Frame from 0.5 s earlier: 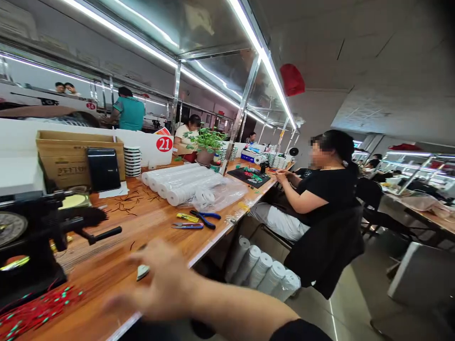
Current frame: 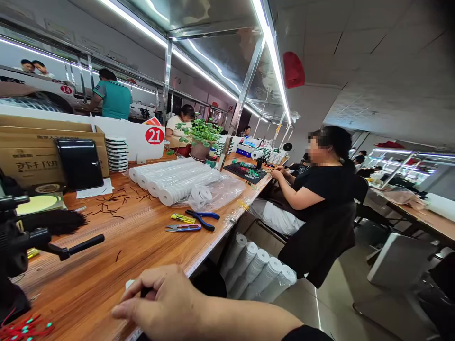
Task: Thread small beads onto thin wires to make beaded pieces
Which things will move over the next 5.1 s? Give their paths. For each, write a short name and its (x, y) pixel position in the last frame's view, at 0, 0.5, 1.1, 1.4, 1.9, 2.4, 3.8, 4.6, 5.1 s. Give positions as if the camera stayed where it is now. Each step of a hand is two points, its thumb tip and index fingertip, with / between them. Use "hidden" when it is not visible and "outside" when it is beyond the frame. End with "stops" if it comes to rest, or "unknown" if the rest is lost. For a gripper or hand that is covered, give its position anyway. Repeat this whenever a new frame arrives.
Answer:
right hand: (107, 324)/(114, 315) (141, 282)/(142, 289) outside unknown

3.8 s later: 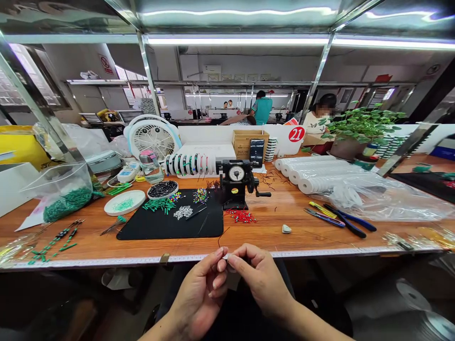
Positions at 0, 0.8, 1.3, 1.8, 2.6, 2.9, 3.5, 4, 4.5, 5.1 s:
thin dark wire with beads: (220, 245) (222, 242) (224, 244) (228, 253) (225, 254) (240, 267) (240, 263) (238, 262) (238, 261) (268, 254)
left hand: (222, 250)/(224, 255) (221, 249)/(222, 258) (228, 250)/(223, 273) (237, 262)/(232, 280) (236, 269)/(234, 281) (245, 280)/(236, 304) (242, 288)/(234, 310) (240, 287)/(232, 307) (238, 284)/(228, 304) (230, 220)/(230, 217)
right hand: (230, 257)/(231, 268) (231, 264)/(230, 275) (230, 256)/(230, 271) (240, 271)/(246, 290) (245, 286)/(250, 301) (240, 284)/(243, 303) (239, 298)/(243, 308) (233, 299)/(244, 305) (234, 302)/(238, 300) (260, 269)/(269, 283)

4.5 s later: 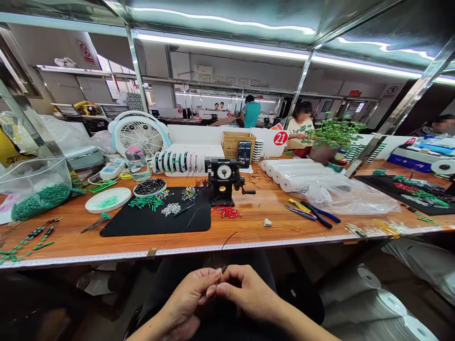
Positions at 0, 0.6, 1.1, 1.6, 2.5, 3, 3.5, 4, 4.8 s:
thin dark wire with beads: (223, 250) (249, 242) (252, 247) (250, 248) (235, 231) (232, 237) (231, 240) (228, 242) (172, 247)
left hand: (222, 269)/(212, 289) (217, 215)/(217, 213) (228, 200)/(227, 202) (222, 188)/(222, 190) (225, 248)/(225, 252) (222, 247)/(224, 252) (221, 246)/(224, 251) (223, 253)/(228, 260) (171, 254)/(170, 257)
right hand: (218, 285)/(222, 285) (242, 255)/(249, 267) (243, 265)/(248, 277) (240, 267)/(245, 279) (226, 243)/(230, 254) (228, 236)/(227, 251) (227, 237)/(227, 252) (222, 245)/(222, 257) (183, 262)/(181, 230)

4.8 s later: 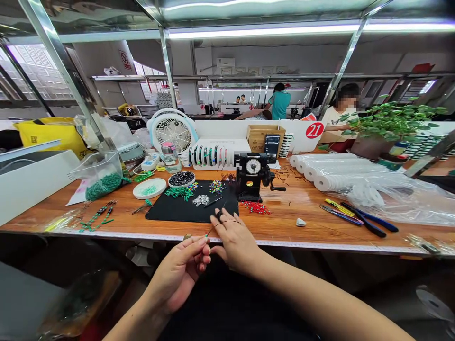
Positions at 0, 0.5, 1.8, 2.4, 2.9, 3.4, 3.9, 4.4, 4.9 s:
thin dark wire with beads: (208, 234) (222, 232) (253, 227) (248, 224) (248, 214) (248, 221) (242, 212) stops
left hand: (207, 240)/(207, 243) (223, 239)/(223, 240) (249, 226)/(253, 229) (247, 226)/(248, 232) (246, 221)/(250, 222) (246, 210)/(247, 215) (243, 219)/(248, 223) (241, 212)/(240, 217) (237, 221)/(248, 221)
right hand: (215, 249)/(213, 219) (249, 270)/(239, 264) (255, 227)/(250, 231) (253, 223)/(251, 232) (256, 212)/(250, 217) (253, 204)/(253, 206) (253, 215)/(242, 216) (242, 212)/(244, 212) (246, 206)/(242, 211)

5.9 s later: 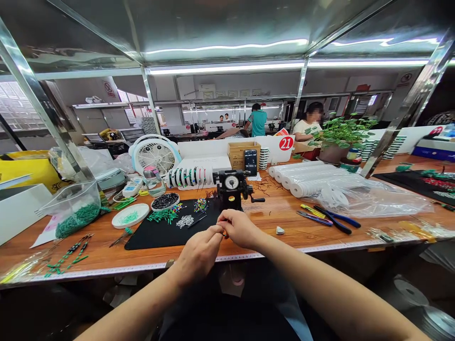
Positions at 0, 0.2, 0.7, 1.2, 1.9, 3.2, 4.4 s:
thin dark wire with beads: (223, 232) (218, 231) (219, 230) (216, 230) (223, 226) (222, 221) (224, 227)
left hand: (216, 241)/(226, 241) (217, 231)/(217, 236) (213, 239)/(223, 238) (215, 230)/(217, 234) (216, 237)/(227, 238) (212, 233)/(225, 226) (225, 234)/(224, 225)

